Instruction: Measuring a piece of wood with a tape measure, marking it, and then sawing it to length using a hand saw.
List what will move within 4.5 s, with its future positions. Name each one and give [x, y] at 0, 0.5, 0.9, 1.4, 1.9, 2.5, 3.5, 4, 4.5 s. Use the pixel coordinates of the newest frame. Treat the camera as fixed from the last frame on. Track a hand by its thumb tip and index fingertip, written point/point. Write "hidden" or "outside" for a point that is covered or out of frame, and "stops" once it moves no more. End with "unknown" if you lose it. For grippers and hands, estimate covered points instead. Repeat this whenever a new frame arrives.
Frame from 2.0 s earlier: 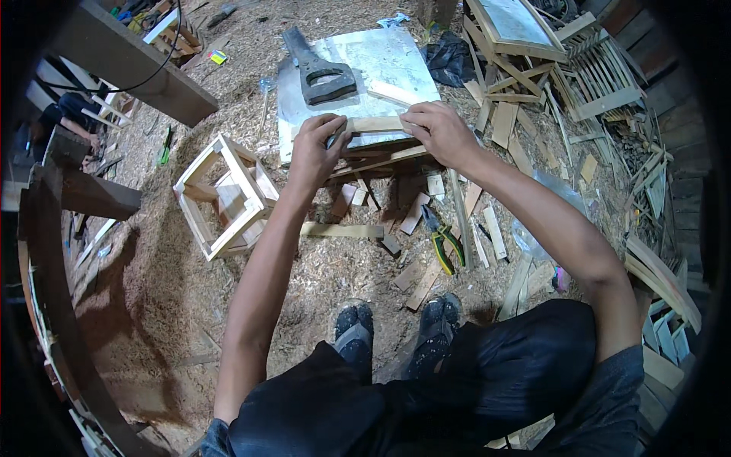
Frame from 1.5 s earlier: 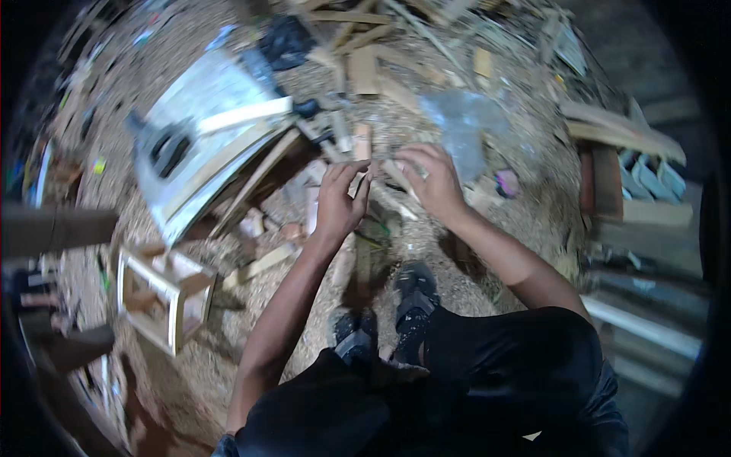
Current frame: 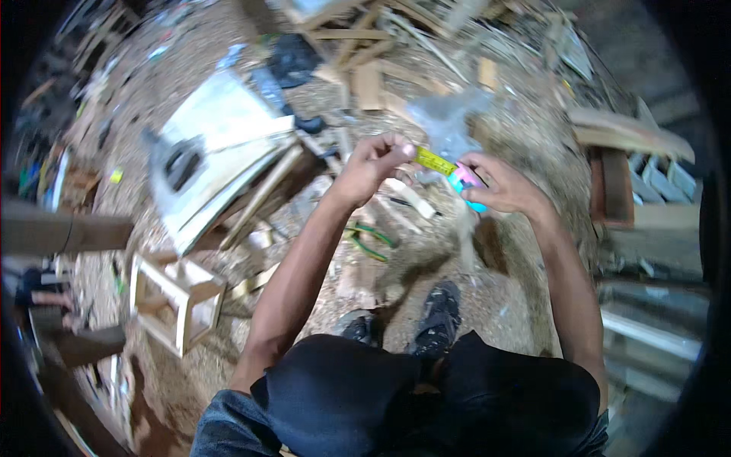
blue and pink tape measure: [466, 185] [270, 154] [263, 134] [271, 138] [288, 128] [299, 122] stops
left hand: [412, 149]/[414, 151] [162, 220]/[169, 228] [180, 210]/[182, 219] [185, 212]/[183, 217] [182, 216]/[182, 218] [179, 219]/[181, 219] [179, 213]/[180, 214] [189, 218]/[186, 220] [186, 219]/[185, 218]
right hand: [470, 195]/[461, 166] [254, 162]/[263, 156] [248, 146]/[262, 127] [257, 142]/[267, 123] [285, 125]/[301, 113] [304, 123]/[309, 114] stops

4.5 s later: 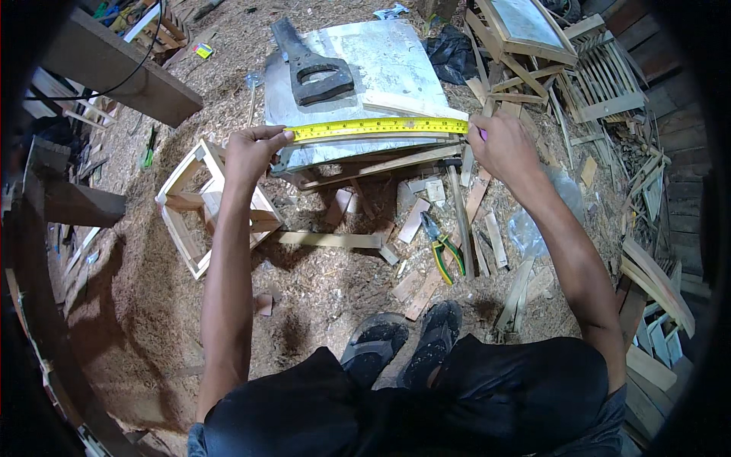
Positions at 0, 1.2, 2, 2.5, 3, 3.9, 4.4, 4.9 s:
right hand: [476, 129]/[478, 127] [475, 134]/[476, 123] [472, 139]/[474, 121] [470, 144]/[473, 123] [469, 145]/[474, 122] [469, 146]/[475, 123] stops

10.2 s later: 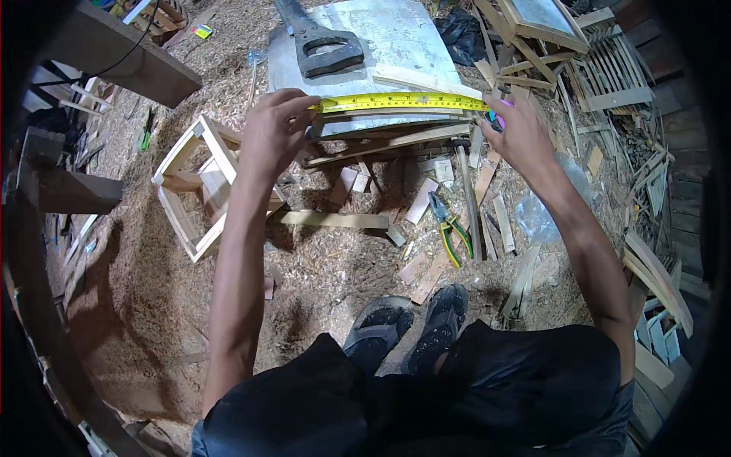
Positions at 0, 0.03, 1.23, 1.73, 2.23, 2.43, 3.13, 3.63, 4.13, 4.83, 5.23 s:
blue and pink tape measure: [496, 117] [494, 116] [494, 119] [494, 118] [495, 110] [483, 108] [498, 114] [491, 111] [526, 212] [499, 257] [514, 226]
black pencil: hidden hidden hidden hidden hidden hidden hidden hidden hidden [488, 228] [480, 152]
left hand: [312, 112]/[310, 93] [312, 114]/[311, 96] [308, 115]/[313, 101] [306, 117]/[313, 101] [309, 118]/[314, 103] [309, 118]/[313, 103] [305, 119]/[314, 103] [307, 116]/[309, 100] [456, 208]/[471, 192] [480, 223]/[482, 219] [465, 173]/[461, 172]
right hand: [488, 124]/[490, 98] [487, 124]/[489, 97] [484, 127]/[489, 98] [486, 126]/[489, 96] [485, 122]/[482, 96] [475, 117]/[471, 96] [491, 117]/[488, 99] [484, 113]/[483, 97] [526, 192]/[522, 187] [499, 240]/[501, 237] [508, 206]/[505, 194]

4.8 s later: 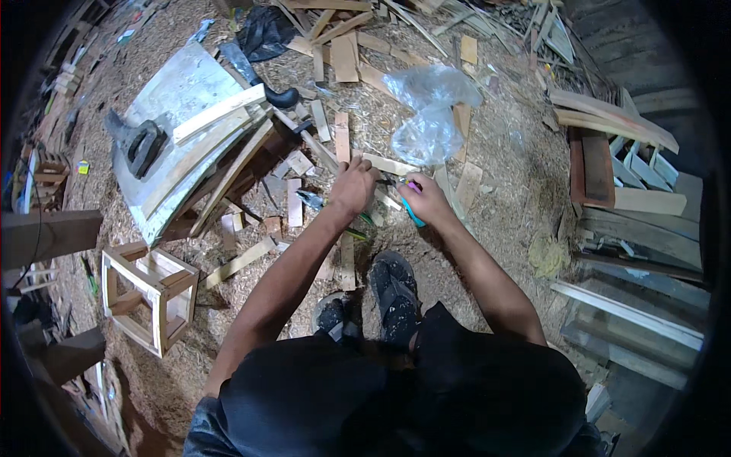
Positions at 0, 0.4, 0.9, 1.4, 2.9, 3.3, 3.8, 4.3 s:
blue and pink tape measure: [412, 201] [376, 173] [187, 200] [207, 180] [279, 95] stops
black pencil: [385, 181] [299, 131] [127, 191] [156, 160] [141, 180] [141, 181] [137, 185] [132, 181]
left hand: [373, 182]/[375, 177] [295, 161]/[295, 161] [156, 194]/[171, 191] [186, 178]/[200, 176] [153, 201]/[154, 199] [153, 202]/[153, 202] [153, 201]/[152, 201] [153, 200]/[146, 209]
right hand: [400, 186]/[404, 181] [348, 163]/[354, 148] [192, 220]/[166, 180] [210, 199]/[194, 169] [282, 103]/[250, 93] [285, 105]/[246, 103] [283, 107]/[245, 103] [286, 106]/[256, 112]

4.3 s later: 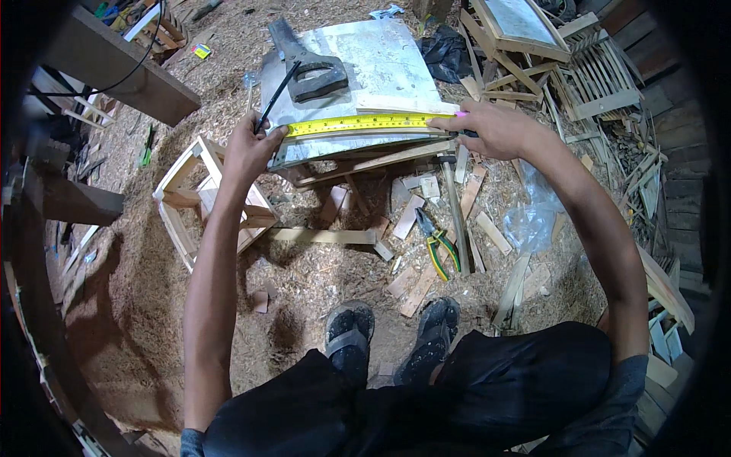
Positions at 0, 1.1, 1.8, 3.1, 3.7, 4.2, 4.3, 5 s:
black pencil: [276, 96] [275, 97] [275, 96] [275, 82] [274, 90] [276, 105] [290, 107] [314, 119]
left hand: [286, 127]/[271, 130] [286, 127]/[266, 132] [285, 127]/[281, 135] [254, 112]/[261, 119] [278, 113]/[281, 110] [288, 137]/[289, 129] [292, 140]/[292, 129] [298, 141]/[299, 123]
right hand: [464, 139]/[435, 124] [470, 140]/[456, 117] [469, 142]/[448, 120] stops

